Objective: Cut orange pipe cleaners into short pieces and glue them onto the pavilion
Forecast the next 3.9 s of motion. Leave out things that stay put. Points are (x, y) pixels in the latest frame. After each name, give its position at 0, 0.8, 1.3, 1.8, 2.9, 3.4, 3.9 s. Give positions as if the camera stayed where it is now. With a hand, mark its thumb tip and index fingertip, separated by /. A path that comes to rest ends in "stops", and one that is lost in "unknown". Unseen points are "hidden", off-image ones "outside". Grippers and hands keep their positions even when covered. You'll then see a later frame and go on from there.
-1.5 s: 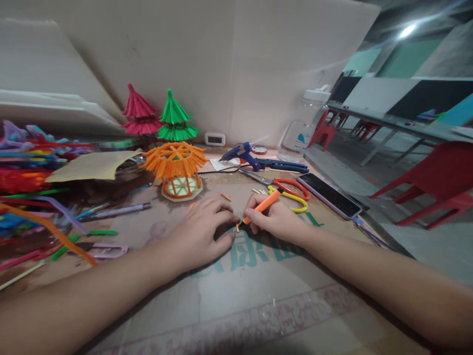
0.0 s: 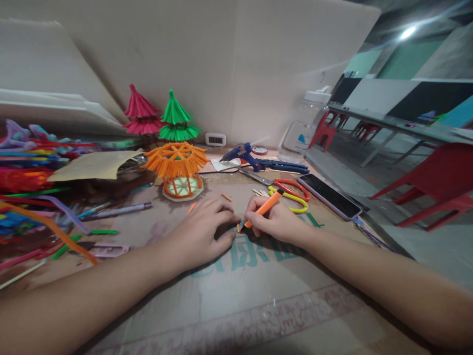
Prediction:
left hand: (234, 232)/(241, 226) (234, 232)/(240, 227) (235, 237)/(239, 238) stops
right hand: (243, 219)/(249, 221) (243, 213)/(249, 218) (244, 211)/(250, 217) (244, 204)/(249, 210) (245, 204)/(250, 211) (244, 207)/(250, 214) (244, 208)/(250, 214)

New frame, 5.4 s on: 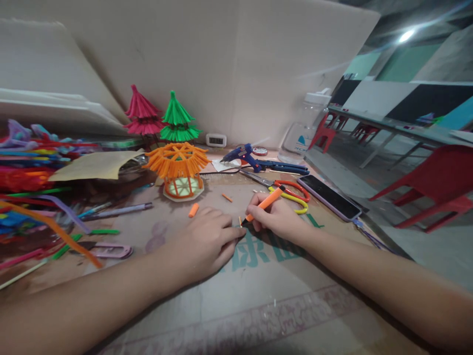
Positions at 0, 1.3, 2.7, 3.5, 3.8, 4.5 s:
left hand: (238, 240)/(245, 237) (238, 240)/(246, 237) (236, 240)/(246, 236) (234, 228)/(248, 221) stops

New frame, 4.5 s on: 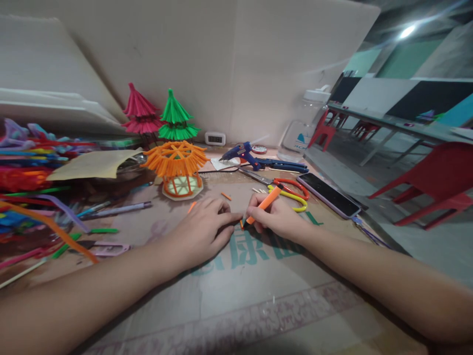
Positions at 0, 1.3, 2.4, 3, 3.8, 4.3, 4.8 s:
left hand: (233, 227)/(245, 220) (233, 226)/(242, 222) (232, 226)/(239, 223) (232, 226)/(240, 223) (232, 227)/(239, 222) (232, 226)/(236, 224) (231, 226)/(242, 222)

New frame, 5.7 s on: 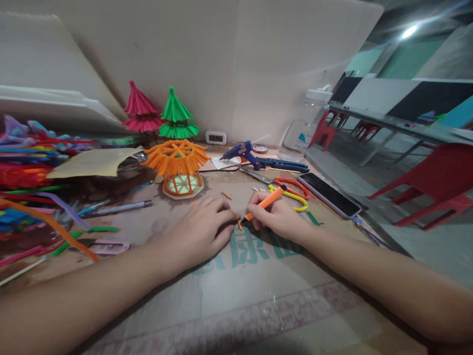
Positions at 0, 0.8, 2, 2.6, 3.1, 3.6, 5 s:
orange marker pen: (265, 203) (265, 203) (263, 202) (263, 202) (294, 172) (264, 204) (268, 199)
short wooden stick: (240, 225) (240, 225) (238, 220) (238, 221) (225, 198) stops
left hand: (233, 226)/(239, 224) (232, 226)/(239, 225) (234, 231)/(239, 234) (234, 235)/(240, 236) (230, 224)/(230, 212) (228, 224)/(235, 211) (234, 231)/(240, 225)
right hand: (245, 209)/(252, 215) (244, 208)/(250, 214) (244, 206)/(250, 212) (243, 205)/(249, 212) (272, 168)/(265, 170) (256, 208)/(253, 203) (251, 196)/(241, 201)

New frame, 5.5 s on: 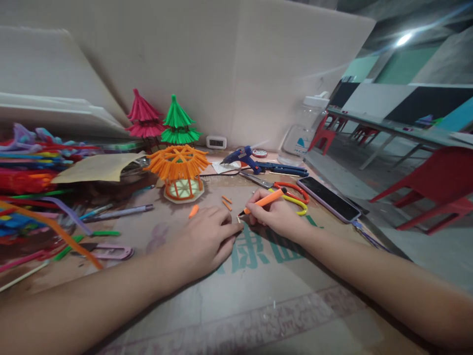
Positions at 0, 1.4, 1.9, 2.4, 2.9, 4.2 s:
left hand: (234, 236)/(242, 233) (241, 237)/(240, 220) stops
right hand: (244, 207)/(251, 209) (244, 211)/(250, 213) (245, 210)/(251, 212) (246, 217)/(252, 217) stops

